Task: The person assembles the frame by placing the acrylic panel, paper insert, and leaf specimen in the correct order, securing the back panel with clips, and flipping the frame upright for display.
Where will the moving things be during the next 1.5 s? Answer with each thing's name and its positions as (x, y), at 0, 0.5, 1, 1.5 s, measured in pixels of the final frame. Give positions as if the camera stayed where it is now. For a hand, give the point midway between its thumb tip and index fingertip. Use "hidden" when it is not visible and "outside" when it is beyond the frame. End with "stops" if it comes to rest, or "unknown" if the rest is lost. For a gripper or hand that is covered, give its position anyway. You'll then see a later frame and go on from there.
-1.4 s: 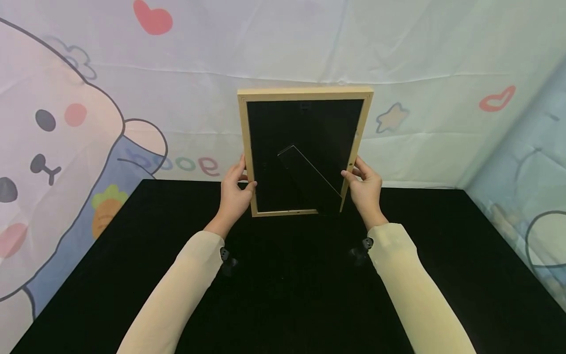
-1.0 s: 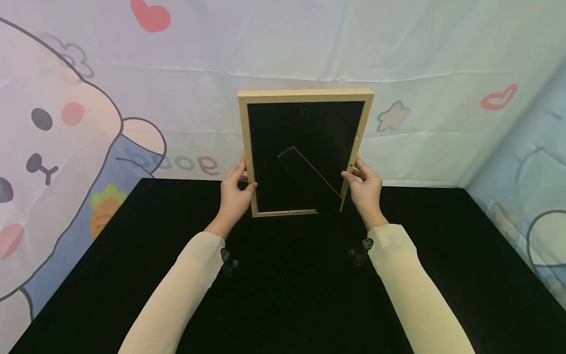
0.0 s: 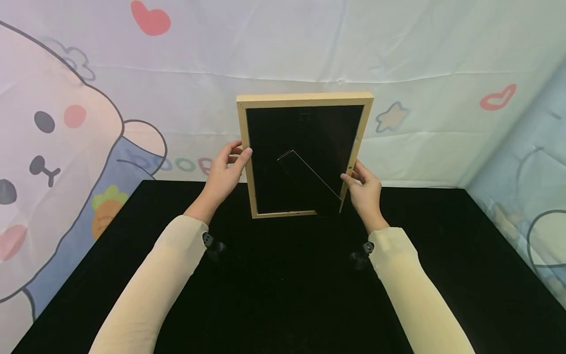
right hand: (341, 165) (342, 166) (349, 155) (319, 165)

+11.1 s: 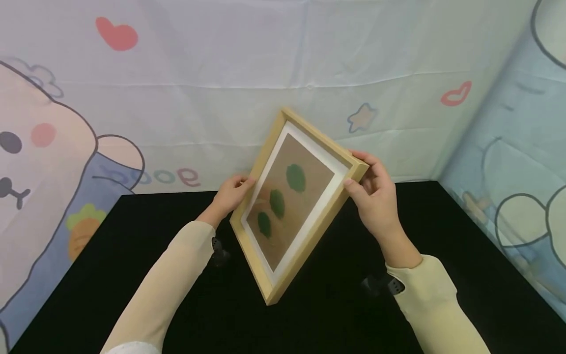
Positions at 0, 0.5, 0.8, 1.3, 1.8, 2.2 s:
left hand: (254, 180) (243, 190) (240, 195) (241, 197) (240, 202) (239, 209)
right hand: (341, 168) (349, 154) (351, 152) (356, 153) (354, 154) (354, 146)

